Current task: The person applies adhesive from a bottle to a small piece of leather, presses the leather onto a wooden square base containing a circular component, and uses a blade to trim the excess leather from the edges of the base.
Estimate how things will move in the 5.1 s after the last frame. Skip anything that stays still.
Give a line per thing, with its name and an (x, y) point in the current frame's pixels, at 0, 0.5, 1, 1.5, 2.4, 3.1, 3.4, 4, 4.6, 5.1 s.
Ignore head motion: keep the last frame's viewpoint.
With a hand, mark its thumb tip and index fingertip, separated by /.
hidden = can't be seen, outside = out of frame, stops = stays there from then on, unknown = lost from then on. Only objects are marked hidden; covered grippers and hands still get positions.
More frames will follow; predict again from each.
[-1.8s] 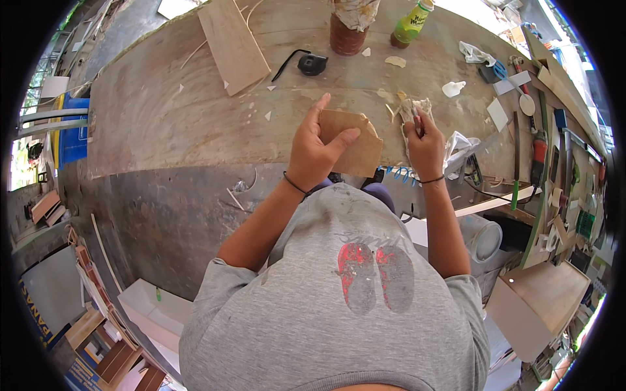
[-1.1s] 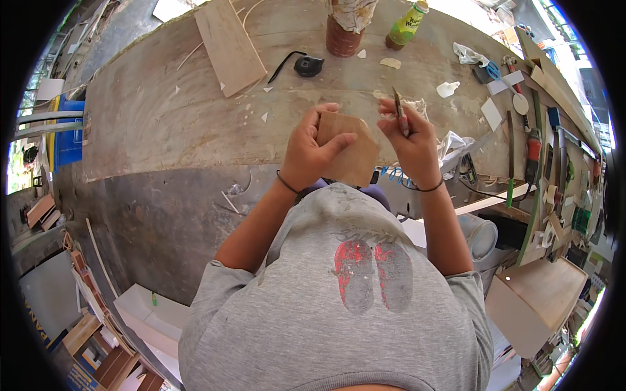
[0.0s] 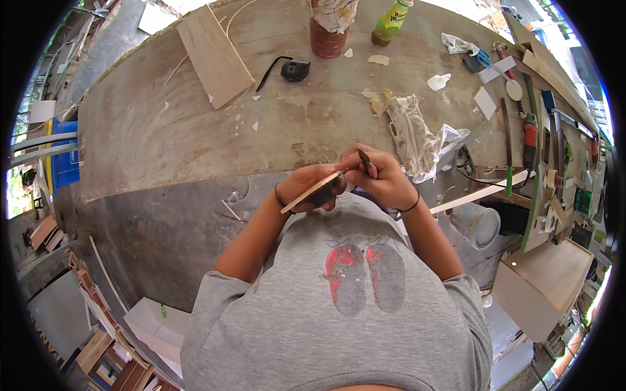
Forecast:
leather-covered square base with black disc: (318, 192) (325, 155) (326, 162) (308, 144) (311, 137) stops
red-handled utility knife: (368, 164) (373, 132) (366, 145) (366, 129) (330, 132) (326, 130) (326, 132) (340, 151) (328, 130) (328, 133)
left hand: (330, 164)/(345, 177) (314, 140)/(324, 133) (324, 151)/(315, 137) (307, 134)/(284, 130) (310, 128)/(300, 122) (308, 127)/(301, 123) (306, 127)/(299, 122) (308, 127)/(301, 122) (305, 125)/(300, 121) (303, 125)/(301, 122)
right hand: (347, 173)/(343, 171) (354, 144)/(352, 147) (352, 153)/(352, 156) (360, 140)/(359, 134) (336, 140)/(337, 136) (336, 139)/(336, 134) (338, 146)/(335, 139) (349, 167)/(348, 157) (338, 140)/(339, 135) (338, 145)/(338, 140)

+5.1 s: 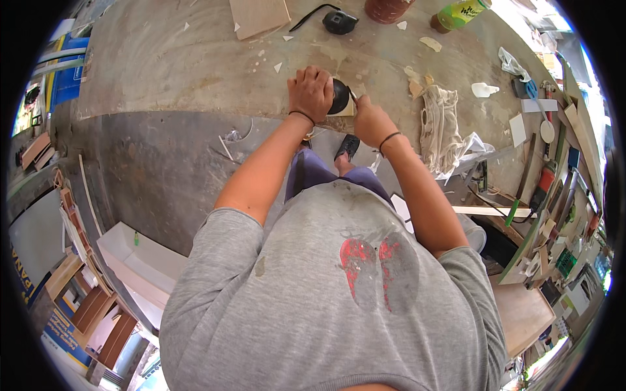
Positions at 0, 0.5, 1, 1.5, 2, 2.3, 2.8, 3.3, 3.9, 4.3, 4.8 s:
red-handled utility knife: (353, 98) (356, 114) (379, 114) (357, 108) (353, 116) (352, 125) (363, 114) (355, 100) (355, 99) (356, 114) (363, 121)
left hand: (330, 81)/(328, 77) (331, 83)/(329, 80) (333, 86)/(319, 78) (339, 95)/(335, 86) (336, 92)/(333, 84) (334, 90)/(333, 83) (338, 86)/(334, 80) stops
right hand: (360, 113)/(361, 108) (361, 142)/(362, 129) (377, 127)/(380, 123) (361, 123)/(362, 114) (355, 131)/(359, 126) (353, 138)/(358, 131) (361, 129)/(366, 124) (359, 116)/(361, 107) (361, 113)/(361, 106) (357, 130)/(361, 121) (363, 135)/(366, 130)

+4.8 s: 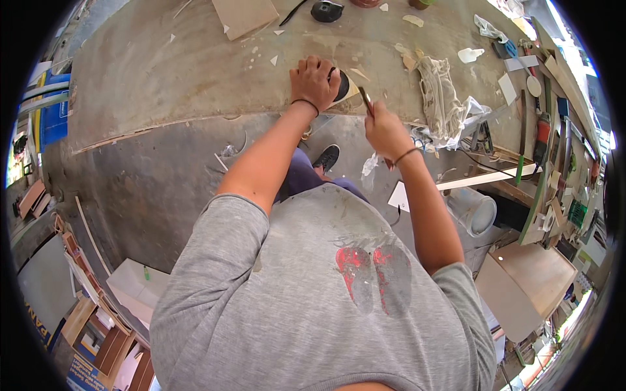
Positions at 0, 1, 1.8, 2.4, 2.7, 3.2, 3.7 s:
red-handled utility knife: (367, 102) (362, 100) (370, 80) (355, 82) (357, 94) (364, 104) (356, 79)
right hand: (370, 115)/(372, 111) (367, 125)/(368, 119) (372, 95)/(372, 90) (363, 101)/(361, 91) (363, 112)/(363, 105) (367, 117)/(371, 113) (366, 94)/(364, 87)

